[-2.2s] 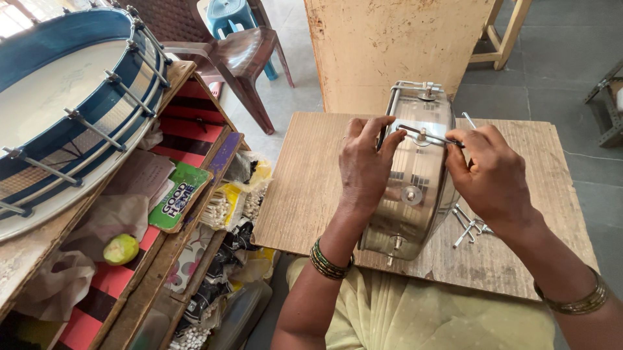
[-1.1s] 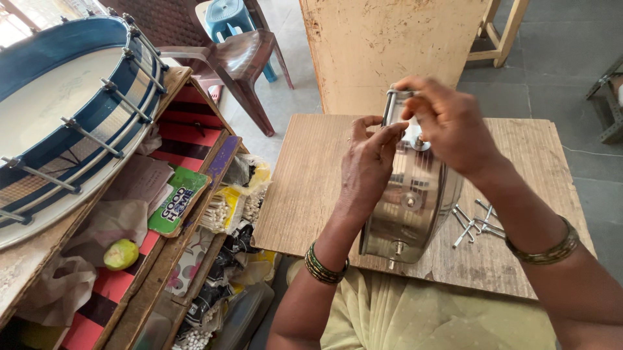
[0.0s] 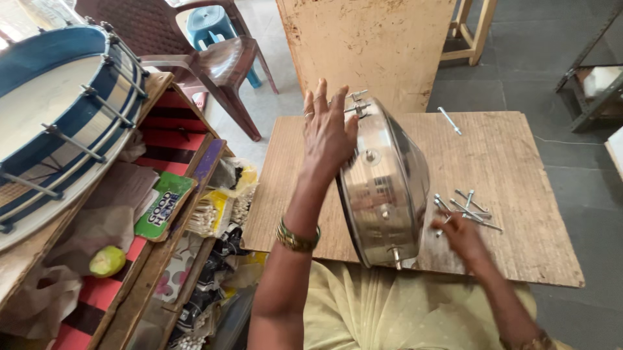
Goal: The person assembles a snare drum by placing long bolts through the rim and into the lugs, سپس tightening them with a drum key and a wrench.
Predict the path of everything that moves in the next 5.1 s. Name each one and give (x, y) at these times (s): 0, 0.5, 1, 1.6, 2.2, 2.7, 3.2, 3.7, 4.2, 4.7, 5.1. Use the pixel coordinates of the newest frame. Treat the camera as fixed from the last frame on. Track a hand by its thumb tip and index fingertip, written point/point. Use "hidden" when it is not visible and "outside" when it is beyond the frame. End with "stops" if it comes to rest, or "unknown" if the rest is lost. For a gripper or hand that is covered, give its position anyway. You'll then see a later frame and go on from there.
steel snare drum: (384, 183) (381, 190) (372, 195) (381, 174) (382, 179) (387, 178) (388, 183) (398, 189) (398, 175) (402, 177) (409, 177)
dark open-ended wrench: hidden hidden (431, 291) (439, 263) (460, 217) (416, 150) (397, 149) hidden hidden hidden (516, 176)
long silver hooked bolt: (352, 109) (351, 122) (342, 183) (368, 141) (391, 159) (391, 159) (391, 159) (391, 159) (391, 159) (391, 159) (411, 159)
left hand: (353, 117)/(342, 85) (350, 125)/(343, 121) (343, 177)/(341, 174) (359, 134)/(356, 107) (362, 114)/(351, 105) (353, 119)/(351, 117) (362, 121)/(359, 119) (381, 118)/(378, 116) (373, 112)/(368, 111) (387, 110)/(382, 107) (399, 110)/(394, 108)
right hand: (437, 222)/(437, 212) (421, 244)/(395, 267) (418, 227)/(409, 244) (424, 214)/(419, 226) (483, 166)/(467, 172) (467, 78)/(430, 103) (420, 73)/(396, 96) (406, 99)/(392, 122) (483, 156)/(477, 147) (425, 163)/(419, 148) (428, 166)/(433, 161)

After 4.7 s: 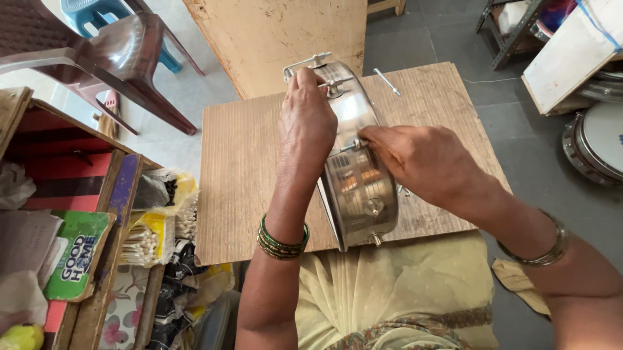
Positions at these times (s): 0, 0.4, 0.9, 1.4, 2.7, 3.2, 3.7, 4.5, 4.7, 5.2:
dark open-ended wrench: hidden (468, 143) (486, 159) (504, 175) (477, 149) (485, 163) hidden hidden hidden hidden
long silver hooked bolt: (347, 148) (356, 145) (363, 146) (365, 143) (361, 139) (361, 137) (347, 141) (353, 143) (353, 146) (358, 142)
left hand: (322, 88)/(317, 85) (336, 85)/(330, 84) (342, 85)/(337, 81) (345, 80)/(340, 78) (339, 79)/(333, 75) (336, 78)/(329, 75) (327, 79)/(321, 76) (345, 80)/(335, 77) (351, 85)/(340, 71) (349, 81)/(341, 69)
right hand: (373, 146)/(364, 128) (377, 146)/(382, 140) (381, 143)/(370, 131) (401, 161)/(385, 129) (384, 139)/(391, 129) (395, 149)/(388, 113) (375, 140)/(365, 122) (377, 145)/(370, 130) (381, 144)/(377, 132) (387, 140)/(381, 126)

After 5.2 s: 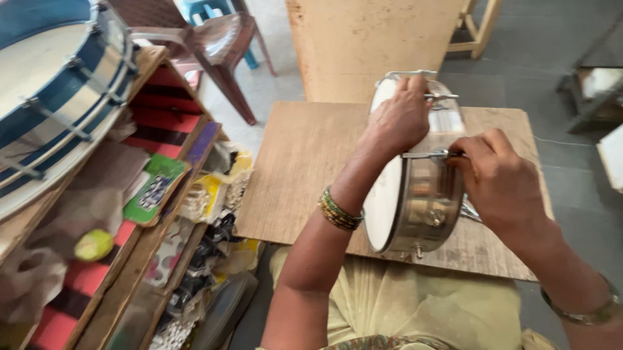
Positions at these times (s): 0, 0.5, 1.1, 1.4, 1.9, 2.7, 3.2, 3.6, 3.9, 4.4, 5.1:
long silver hooked bolt: (426, 155) (425, 154) (429, 158) (425, 155) (433, 156) (431, 158) (432, 157) (438, 155) (452, 150) (474, 138) hidden
left hand: (429, 100)/(423, 88) (428, 102)/(421, 92) (432, 102)/(429, 94) (432, 102)/(429, 94) (432, 102)/(430, 93) (430, 98)/(426, 92) (428, 99)/(425, 91) (425, 99)/(423, 91) (418, 98)/(415, 90) (419, 99)/(416, 89) (392, 108)/(391, 104)
right hand: (456, 159)/(454, 144) (455, 160)/(454, 146) (461, 165)/(460, 150) (452, 164)/(452, 151) (464, 175)/(464, 156) (463, 162)/(460, 141) (461, 156)/(458, 142) (463, 154)/(465, 142) (476, 153)/(481, 144) (498, 132)/(502, 119) (485, 175)/(479, 163)

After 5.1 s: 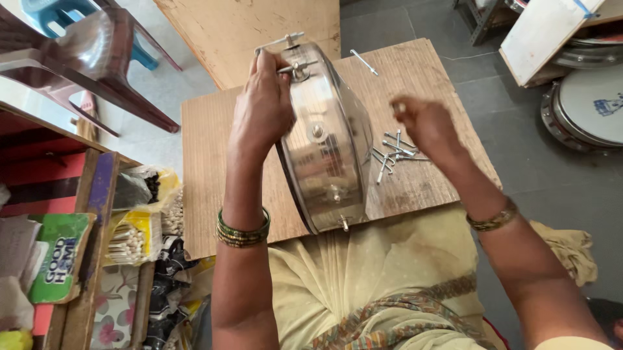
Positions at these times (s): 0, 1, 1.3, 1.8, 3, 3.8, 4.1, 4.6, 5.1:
steel snare drum: (321, 141) (323, 173) (316, 161) (314, 146) (312, 141) (325, 145) (318, 131) (337, 132) (338, 134)
dark open-ended wrench: hidden (401, 247) (386, 224) (401, 211) (310, 91) (316, 74) (329, 78) (360, 88) (356, 84)
left hand: (283, 74)/(281, 70) (298, 193)/(292, 182) (311, 200)/(304, 196) (285, 147)/(271, 118) (285, 118)/(273, 71) (283, 79)/(275, 63) (271, 65)/(264, 37) (310, 63)/(308, 42) (307, 64)/(300, 50)
right hand: (399, 114)/(391, 104) (379, 211)/(376, 211) (363, 184)/(356, 186) (373, 170)/(370, 172) outside (283, 39)/(308, 51) (313, 120)/(329, 120) (380, 23)/(377, 20) (338, 15)/(342, 31)

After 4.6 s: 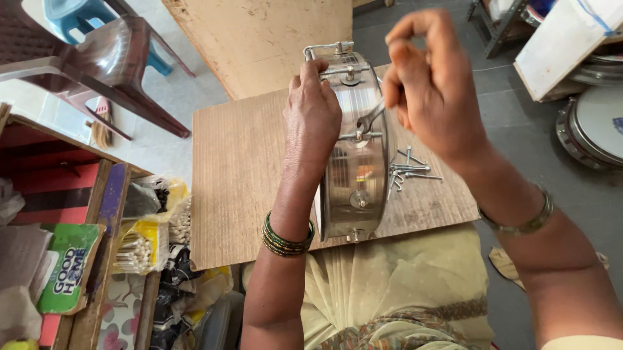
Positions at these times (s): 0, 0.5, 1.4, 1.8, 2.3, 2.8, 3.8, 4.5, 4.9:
dark open-ended wrench: (375, 112) (370, 105) (346, 94) (348, 91) (342, 146) (356, 96) (364, 96) (355, 156) (361, 93)
left hand: (324, 82)/(323, 62) (320, 83)/(314, 69) (298, 84)/(294, 70) (298, 84)/(294, 71) (298, 78)/(295, 65) (304, 79)/(301, 64) (303, 79)/(299, 66) (309, 77)/(306, 64) (309, 77)/(305, 62)
right hand: (397, 50)/(394, 45) (354, 38)/(357, 53) (327, 55)/(325, 57) (327, 39)/(328, 48) (347, 169)/(342, 173) (346, 51)/(346, 52) (368, 49)/(363, 52) (367, 183)/(367, 189) (354, 45)/(352, 49)

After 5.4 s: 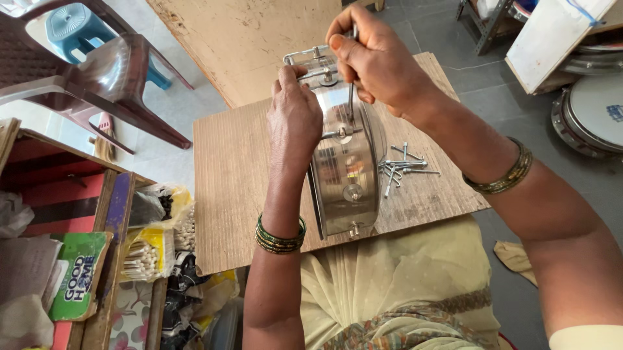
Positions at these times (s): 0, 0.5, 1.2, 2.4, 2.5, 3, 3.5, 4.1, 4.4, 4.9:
dark open-ended wrench: (351, 87) (346, 146) (370, 112) (351, 99) (352, 115) (358, 106) (344, 157) (345, 94) (345, 155) (350, 90)
right hand: (331, 42)/(329, 50) (345, 180)/(345, 182) (388, 75)/(385, 69) (337, 57)/(336, 58) (339, 80)/(340, 78) (365, 61)/(360, 55) (335, 189)/(338, 192) (328, 59)/(323, 55) (344, 195)/(341, 196) (339, 50)/(332, 46)

